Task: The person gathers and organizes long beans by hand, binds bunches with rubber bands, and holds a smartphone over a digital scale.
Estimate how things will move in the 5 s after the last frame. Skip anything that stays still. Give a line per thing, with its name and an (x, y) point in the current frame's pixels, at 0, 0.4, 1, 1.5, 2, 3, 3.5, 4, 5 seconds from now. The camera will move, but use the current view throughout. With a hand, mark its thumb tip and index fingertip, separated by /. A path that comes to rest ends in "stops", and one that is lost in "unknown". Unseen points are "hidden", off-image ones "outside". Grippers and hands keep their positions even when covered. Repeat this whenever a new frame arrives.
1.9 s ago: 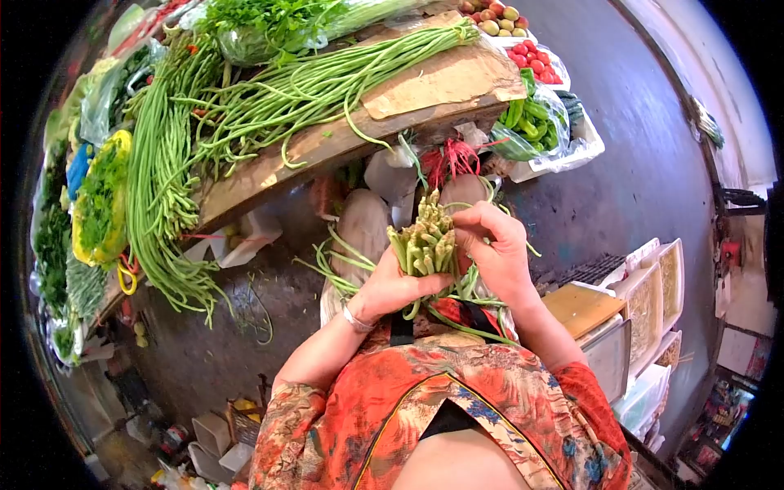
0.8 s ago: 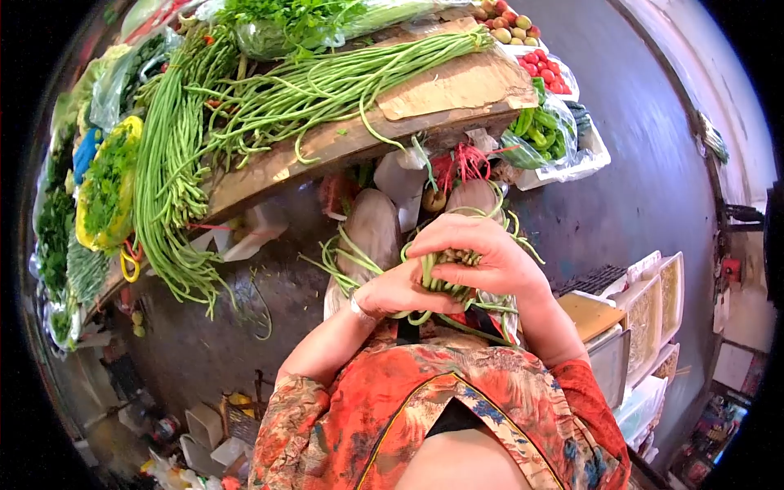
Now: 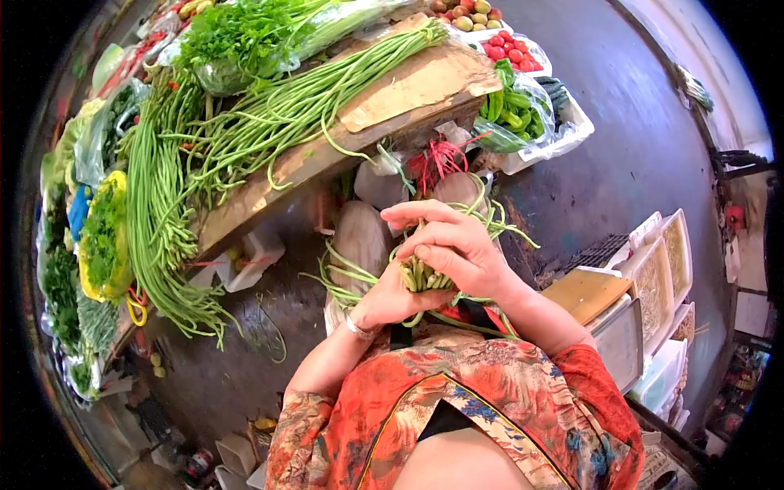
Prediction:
bunch of long green beans: (424, 276) (423, 282) (419, 269) (169, 324) (162, 444) (391, 347) (392, 339) (402, 328) (408, 321)
left hand: (454, 296)/(452, 252) (451, 307)/(454, 265) (456, 292)/(448, 249) (62, 341)/(43, 314) (116, 450)/(82, 419) (429, 314)/(437, 290) (439, 307)/(448, 277) (446, 307)/(457, 254) (439, 311)/(449, 279)
right hand: (423, 251)/(407, 255) (430, 259)/(418, 258) (437, 260)/(423, 184) (506, 217)/(492, 208) (459, 226)/(444, 217) (393, 292)/(378, 266) (413, 277)/(400, 244) (425, 276)/(413, 225) (415, 278)/(402, 260)

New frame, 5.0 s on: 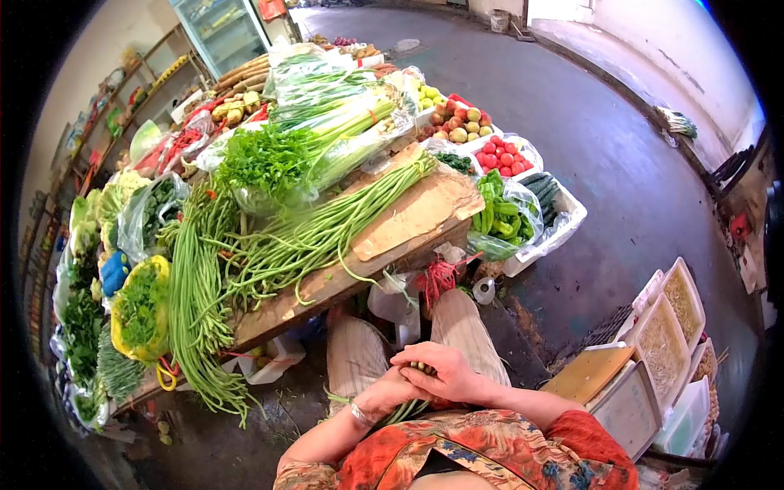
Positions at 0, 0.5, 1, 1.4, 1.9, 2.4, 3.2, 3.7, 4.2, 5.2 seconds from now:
bunch of long green beans: (407, 407) (401, 410) (391, 416) (393, 417) (421, 378) (443, 398) (475, 402) (479, 400) (500, 407) (484, 406)
left hand: (434, 400)/(442, 374) (433, 403)/(430, 336) (435, 423)/(441, 391) (440, 410)/(447, 395) (435, 396)/(438, 372) (448, 416)/(454, 400) (480, 416)/(483, 410) (481, 418)/(484, 406) (498, 430)/(503, 416) (485, 430)/(493, 415)
right hand: (409, 373)/(399, 360) (408, 373)/(407, 364) (404, 367)/(409, 367) (409, 372)/(414, 372) (422, 372)/(422, 355) (448, 385)/(451, 379) (538, 453)/(537, 448) (562, 462)/(563, 460) (562, 463)/(561, 462) (603, 458)/(602, 448)

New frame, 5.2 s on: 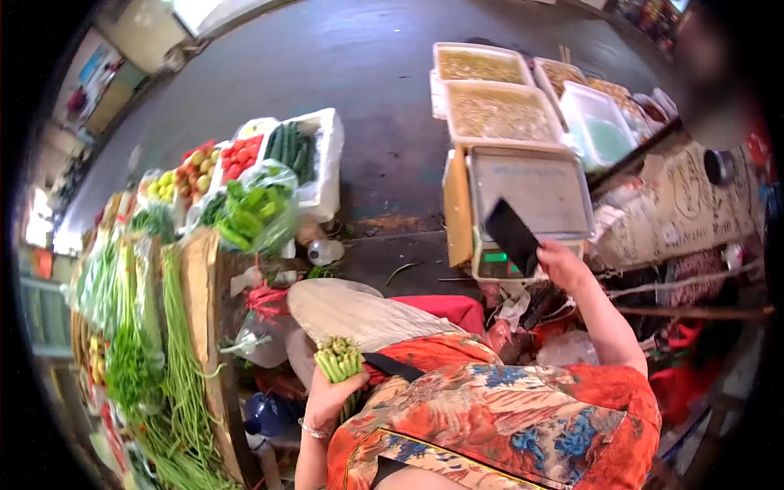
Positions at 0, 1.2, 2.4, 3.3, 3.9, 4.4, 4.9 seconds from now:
bunch of long green beans: (339, 365) (330, 360) (331, 356) (331, 355) (332, 358) (344, 355) (354, 346)
black smartphone: (513, 236) (514, 197) (513, 195) (515, 197) (485, 319) (529, 328) hidden
left hand: (366, 377)/(359, 360) (359, 370)/(349, 352) (359, 364)/(350, 348) (359, 366)/(352, 350) (357, 367)/(349, 350) (366, 365)/(359, 346) (377, 360)/(366, 342)
right hand: (538, 252)/(529, 244) (509, 217)/(532, 197) (511, 214)/(532, 203) (515, 218)/(537, 203) (494, 329)/(486, 319) (530, 325)/(526, 328) (543, 277)/(537, 275)

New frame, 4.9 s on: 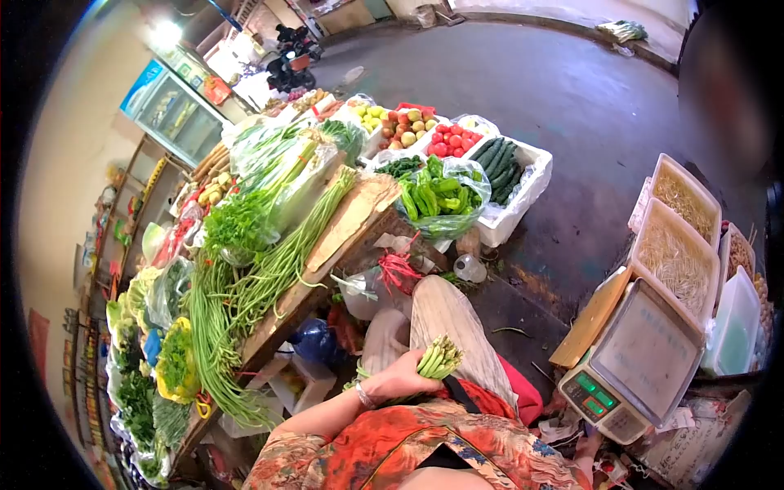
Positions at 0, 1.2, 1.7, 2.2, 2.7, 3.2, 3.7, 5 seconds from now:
bunch of long green beans: (436, 361) (406, 359) (359, 351) (347, 343) (364, 338) (355, 339) (362, 341) (367, 344)
left hand: (442, 385)/(446, 366) (418, 380)/(421, 355) (376, 366)/(378, 349) (361, 358)/(366, 327) (375, 352)/(377, 335) (379, 351)/(380, 334) (380, 358)/(384, 338) (387, 363)/(391, 337)
right hand: (600, 428)/(598, 422) (558, 397)/(547, 396) (468, 359)/(476, 334) (361, 342)/(355, 307) (375, 323)/(370, 312) (359, 341)/(359, 329) (365, 339)/(366, 332) (371, 338)/(372, 331)

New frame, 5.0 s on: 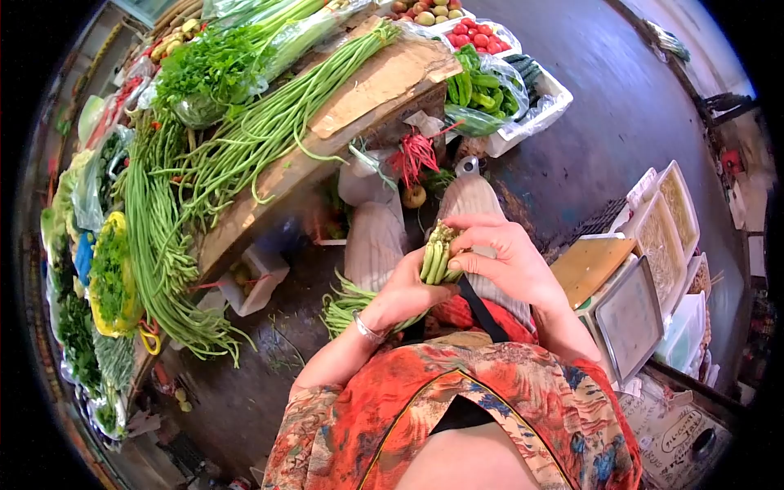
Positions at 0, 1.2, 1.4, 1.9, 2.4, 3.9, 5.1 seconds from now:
bunch of long green beans: (435, 265) (438, 266) (424, 262) (420, 257) (423, 256) (430, 270) (428, 288)
left hand: (455, 292)/(458, 255) (457, 295)/(460, 262) (445, 284)/(449, 256) (440, 284)/(445, 256) (443, 281)/(447, 258) (444, 304)/(451, 266) (441, 317)/(450, 275)
right hand: (460, 261)/(458, 250) (453, 250)/(453, 249) (479, 227)/(470, 203) (461, 259)/(459, 248) (459, 259)/(457, 250) (440, 298)/(424, 194) (419, 292)/(422, 280)

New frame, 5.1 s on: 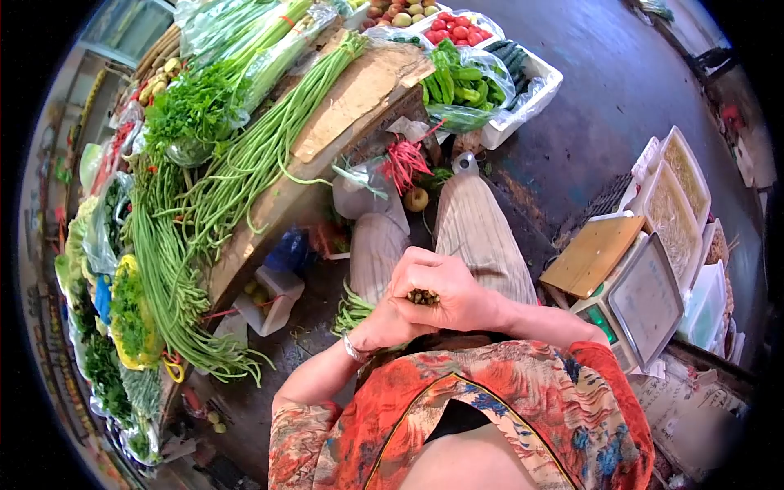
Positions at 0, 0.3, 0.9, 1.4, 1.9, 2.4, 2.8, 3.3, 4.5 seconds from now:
bunch of long green beans: (416, 300) (408, 295) (377, 287) (398, 273) (396, 272) (416, 259) (423, 265) (374, 303) (378, 291)
red plastic tying string: hidden hidden hidden hidden (411, 161) (421, 213) (465, 260) (394, 239) (412, 230)
left hand: (437, 325)/(442, 283) (438, 310)/(432, 276) (415, 304)/(409, 281) (428, 286)/(424, 261) (426, 288)/(422, 269) (436, 287)/(437, 233) (441, 287)/(447, 252) (460, 283)/(458, 265) (454, 258)/(458, 245)
right hand: (401, 307)/(404, 296) (413, 309)/(381, 262) (393, 178)/(390, 179) (417, 190)/(412, 193) (425, 137)/(421, 139) (451, 242)/(453, 262) (533, 243)/(538, 271) (392, 350)/(418, 331) (450, 272)/(453, 272)

